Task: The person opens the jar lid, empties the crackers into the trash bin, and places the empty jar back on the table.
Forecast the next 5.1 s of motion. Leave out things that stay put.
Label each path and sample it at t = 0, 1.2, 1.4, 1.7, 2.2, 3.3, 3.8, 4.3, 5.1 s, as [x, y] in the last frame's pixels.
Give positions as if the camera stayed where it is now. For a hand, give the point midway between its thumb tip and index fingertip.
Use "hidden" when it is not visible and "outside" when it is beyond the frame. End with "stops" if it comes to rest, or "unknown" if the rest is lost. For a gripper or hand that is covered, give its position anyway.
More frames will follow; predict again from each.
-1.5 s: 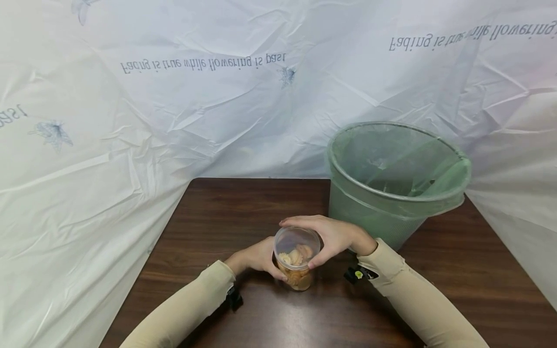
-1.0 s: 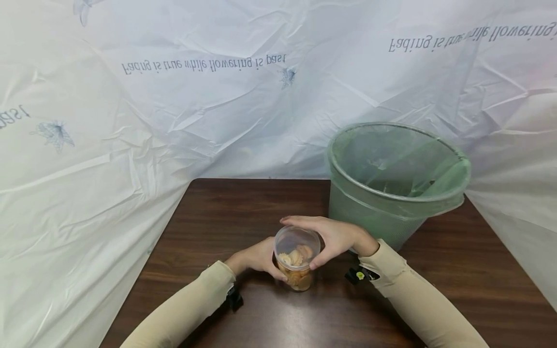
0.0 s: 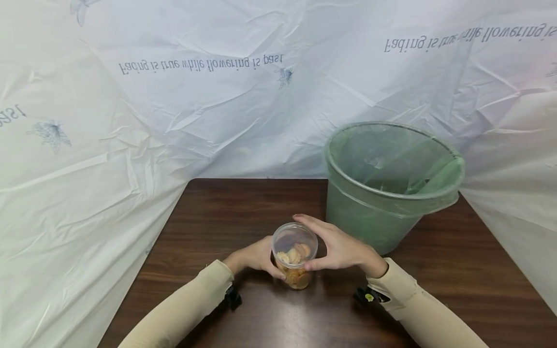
right hand: [300, 244] [301, 244] [299, 243] [297, 243] [295, 243] [294, 245] [293, 245] [290, 240] [293, 244]

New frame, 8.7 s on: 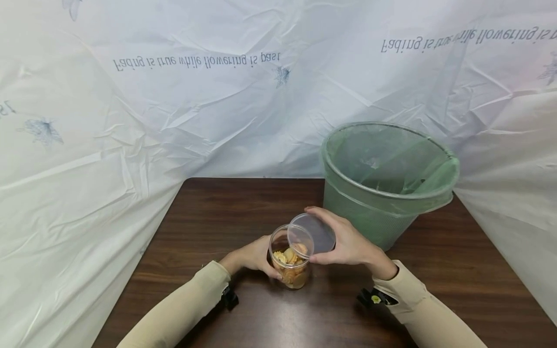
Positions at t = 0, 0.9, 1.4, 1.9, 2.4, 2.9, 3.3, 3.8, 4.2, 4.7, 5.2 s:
clear round plastic jar lid: [312, 236] [321, 238] [324, 240] [325, 240] [329, 240] [332, 241] [334, 243] [336, 245] [337, 246] [338, 249] [337, 253]
right hand: [309, 236] [319, 238] [323, 240] [325, 238] [328, 239] [331, 240] [334, 242] [336, 244] [337, 246] [338, 250] [338, 253]

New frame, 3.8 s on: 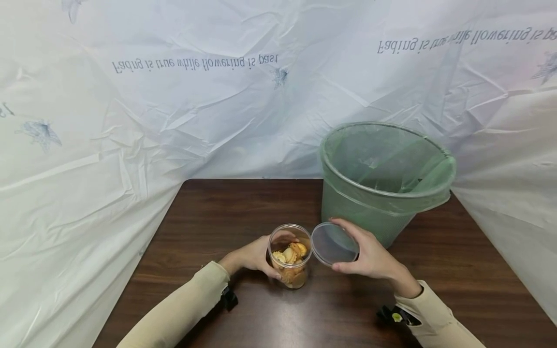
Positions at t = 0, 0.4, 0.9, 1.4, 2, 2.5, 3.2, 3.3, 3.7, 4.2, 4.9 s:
clear round plastic jar lid: [335, 245] [337, 246] [338, 249] [336, 253] [335, 256] [334, 258] [334, 259] [333, 260] [332, 261] [332, 264] [331, 265]
right hand: [335, 244] [336, 246] [337, 250] [337, 253] [336, 257] [334, 257] [333, 259] [333, 260] stops

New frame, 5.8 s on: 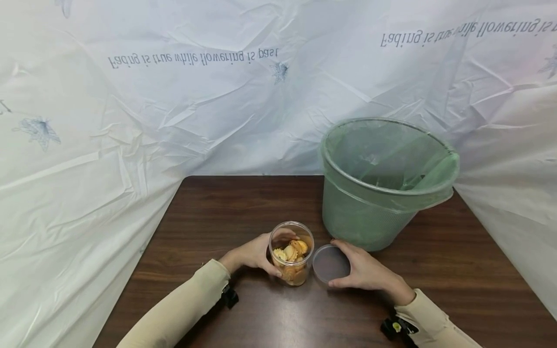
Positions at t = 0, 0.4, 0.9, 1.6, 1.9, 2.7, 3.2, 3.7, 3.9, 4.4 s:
clear round plastic jar lid: [332, 265] [332, 266] [332, 267] [332, 268] [332, 268] [332, 269] [339, 276] [341, 278] [344, 272] [344, 272]
left hand: [289, 255] [290, 256] [289, 256] [289, 256] [290, 256] [288, 252] [293, 256] [301, 259] [302, 258] [305, 249]

